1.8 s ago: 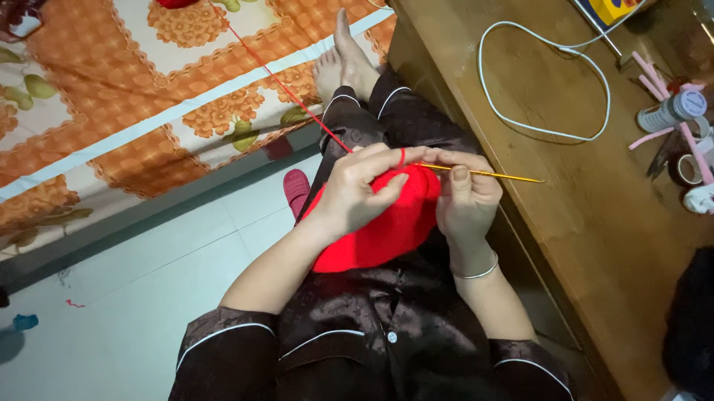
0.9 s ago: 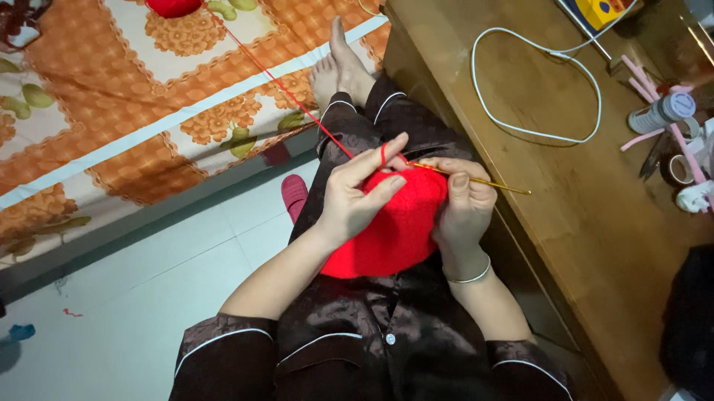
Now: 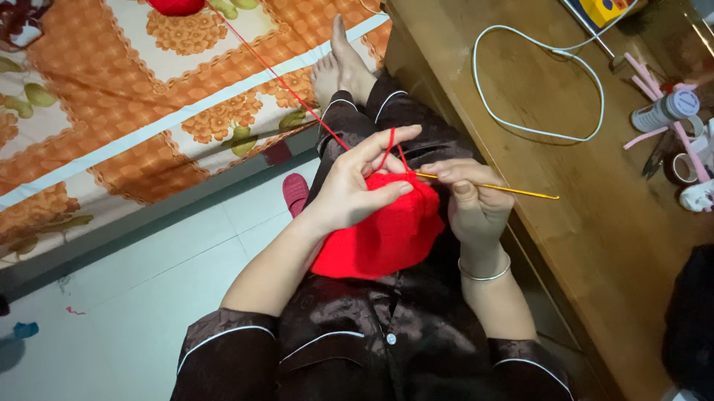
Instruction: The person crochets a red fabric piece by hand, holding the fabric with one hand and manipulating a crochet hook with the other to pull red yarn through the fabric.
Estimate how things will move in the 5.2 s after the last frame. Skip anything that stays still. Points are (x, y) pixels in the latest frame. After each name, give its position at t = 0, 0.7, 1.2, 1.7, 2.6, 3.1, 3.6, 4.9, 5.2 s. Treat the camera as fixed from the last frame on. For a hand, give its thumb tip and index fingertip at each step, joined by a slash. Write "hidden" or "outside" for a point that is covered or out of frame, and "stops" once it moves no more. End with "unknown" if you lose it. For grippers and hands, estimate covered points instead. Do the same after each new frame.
red crocheted fabric piece: (379, 232) (369, 237) (376, 230) (374, 232) (372, 230) (350, 219) (352, 222) (347, 224) (349, 227)
gold crochet hook: (486, 186) (490, 174) (464, 167) (465, 172) (475, 166) (464, 143) (465, 146) (474, 162) (473, 161)
left hand: (412, 188)/(415, 128) (404, 199)/(429, 152) (418, 191)/(433, 140) (427, 186)/(434, 136) (397, 186)/(416, 144) (365, 131)/(410, 130) (389, 180)/(411, 127) (350, 135)/(403, 137) (392, 191)/(407, 136)
right hand: (462, 180)/(443, 178) (473, 175)/(454, 181) (455, 166)/(439, 170) (445, 167)/(431, 169) (451, 164)/(443, 159) (446, 143)/(436, 139) (445, 146)/(433, 143) (441, 164)/(432, 163) (441, 162)/(432, 162)

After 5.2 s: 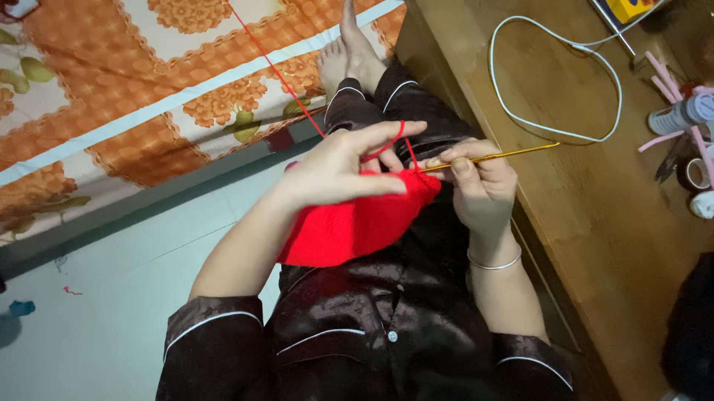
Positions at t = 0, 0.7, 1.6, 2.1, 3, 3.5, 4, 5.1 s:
red crocheted fabric piece: (357, 221) (368, 221) (370, 222) (371, 223) (372, 222) (370, 222) (370, 223) (378, 220)
gold crochet hook: (489, 157) (486, 163) (485, 157) (496, 173) (477, 185) (474, 163) (476, 163) (467, 210)
right hand: (455, 157)/(446, 156) (452, 158)/(445, 157) (470, 152)/(459, 152) (453, 167)/(443, 165) (439, 172)/(431, 169) (452, 160)/(442, 159) (455, 159)/(446, 158) (426, 181)/(420, 180)

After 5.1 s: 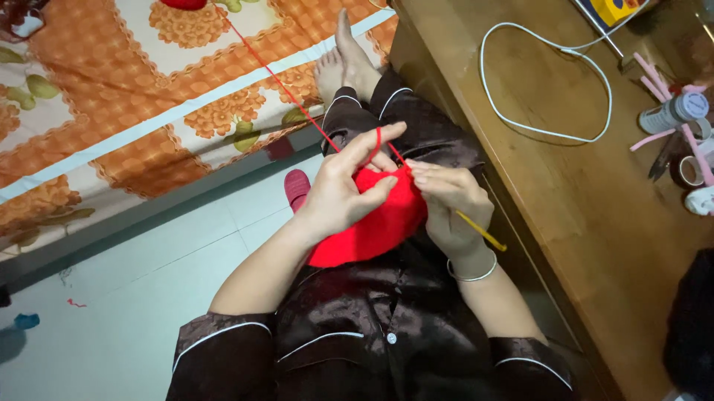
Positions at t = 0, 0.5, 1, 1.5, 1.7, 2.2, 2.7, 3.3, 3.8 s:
gold crochet hook: (459, 213) (443, 214) (467, 213) (464, 219) (467, 214) (469, 207) (482, 201) (463, 182) (458, 178)
left hand: (396, 180)/(404, 126) (403, 181)/(411, 133) (394, 174)/(409, 133) (402, 184)/(417, 138) (398, 181)/(416, 141) (395, 185)/(414, 149) (396, 189)/(422, 157) (407, 182)/(420, 142) (410, 167)/(429, 150)
right hand: (419, 185)/(413, 184) (413, 195)/(414, 197) (437, 193)/(428, 192) (428, 197)/(429, 193) (430, 192)/(420, 194) (434, 192)/(427, 194) (452, 186)/(443, 188) (454, 177)/(442, 169) (436, 164)/(436, 159)

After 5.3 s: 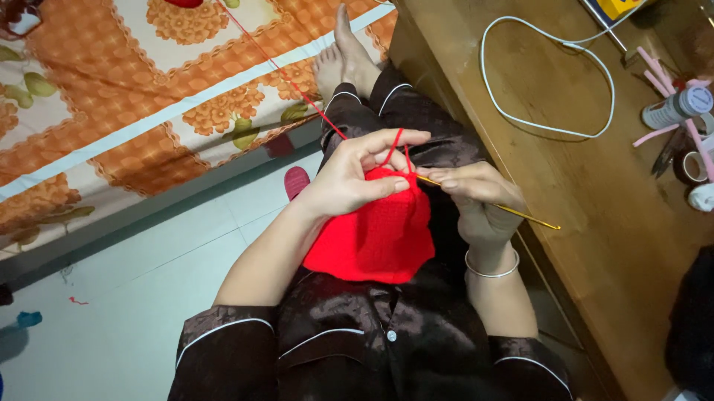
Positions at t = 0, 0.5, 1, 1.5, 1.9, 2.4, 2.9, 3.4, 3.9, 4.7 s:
red crocheted fabric piece: (371, 232) (370, 234) (375, 230) (377, 229) (375, 227) (376, 228) (379, 228) (380, 232) (373, 230) (387, 225)
gold crochet hook: (488, 202) (494, 171) (475, 169) (484, 165) (482, 158) (487, 165) (487, 183) (436, 205) (482, 212) (461, 168)
left hand: (406, 184)/(422, 134) (411, 191)/(430, 149) (424, 186)/(434, 137) (424, 197)/(429, 131) (407, 186)/(420, 131) (409, 191)/(422, 135) (411, 190)/(425, 141) (414, 181)/(421, 134) (401, 176)/(412, 142) (415, 162)/(430, 143)
right hand: (441, 188)/(440, 189) (474, 172)/(459, 173) (464, 165)/(455, 161) (457, 161)/(456, 148) (467, 158)/(460, 143) (465, 162)/(461, 149) (446, 172)/(440, 166) (417, 185)/(414, 191) (446, 190)/(444, 194) (446, 157)/(443, 151)

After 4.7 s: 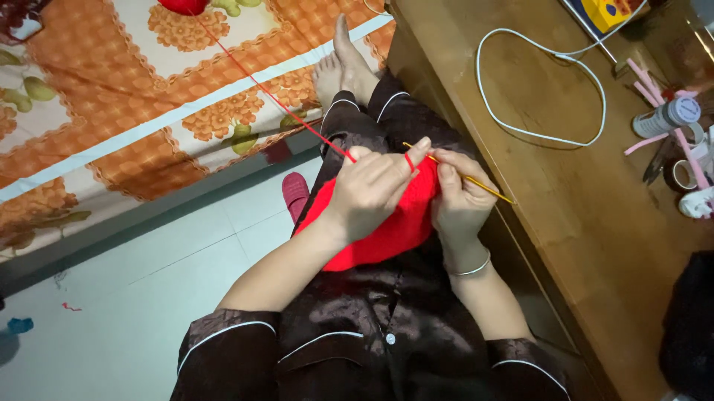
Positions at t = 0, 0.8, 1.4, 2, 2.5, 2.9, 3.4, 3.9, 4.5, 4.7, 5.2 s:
red crocheted fabric piece: (386, 228) (378, 229) (365, 235) (371, 231) stops
gold crochet hook: (459, 173) (457, 184) (480, 182) (456, 173) (471, 169) (473, 170) (484, 173) (478, 171) (479, 174) (484, 178) (483, 189)
left hand: (414, 166)/(428, 147) (418, 181)/(416, 127) (400, 190)/(415, 142) (420, 186)/(430, 134) (415, 200)/(422, 140) (400, 188)/(417, 138) (401, 189)/(419, 137) (404, 188)/(417, 140) (407, 188)/(420, 146) (402, 189)/(416, 144) (402, 189)/(413, 143)
right hand: (444, 162)/(441, 156) (433, 173)/(433, 168) (463, 175)/(451, 174) (439, 170)/(433, 171) (450, 165)/(445, 159) (453, 168)/(445, 162) (461, 170)/(455, 167) (466, 166)/(461, 163) (464, 171)/(458, 165) (463, 173)/(456, 170) (453, 179)/(447, 179)

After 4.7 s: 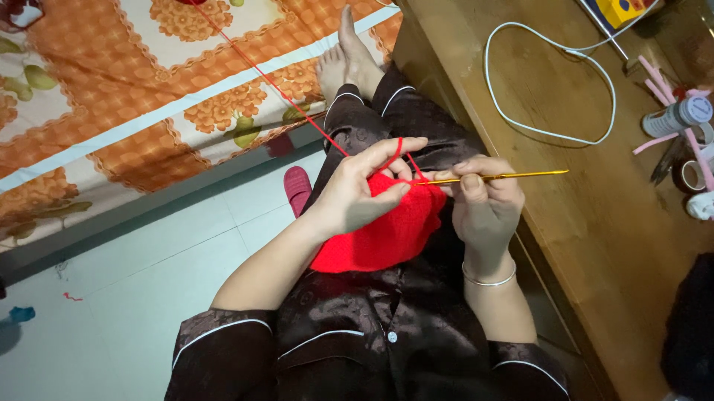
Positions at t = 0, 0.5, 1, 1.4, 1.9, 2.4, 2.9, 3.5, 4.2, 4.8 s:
red crocheted fabric piece: (377, 231) (378, 229) (374, 230) (380, 231) (375, 227) (379, 228) (385, 228) (385, 224) (373, 233) (365, 239)
gold crochet hook: (491, 177) (491, 188) (469, 208) (434, 203) (483, 203) (465, 179) (469, 190) (462, 179) (484, 196) (481, 186)
left hand: (407, 187)/(423, 141) (407, 187)/(420, 140) (407, 182)/(420, 138) (411, 176)/(416, 132) (398, 171)/(415, 135) (412, 177)/(424, 137) (406, 168)/(427, 144) (391, 152)/(404, 114) (414, 190)/(420, 130) (405, 203)/(426, 145)
right hand: (469, 172)/(463, 168) (460, 178)/(453, 177) (431, 184)/(429, 180) (416, 182)/(414, 189) (457, 187)/(449, 188) (449, 175)/(440, 167) (444, 172)/(443, 164) (450, 174)/(450, 168) (448, 188)/(445, 185) (468, 186)/(459, 180)

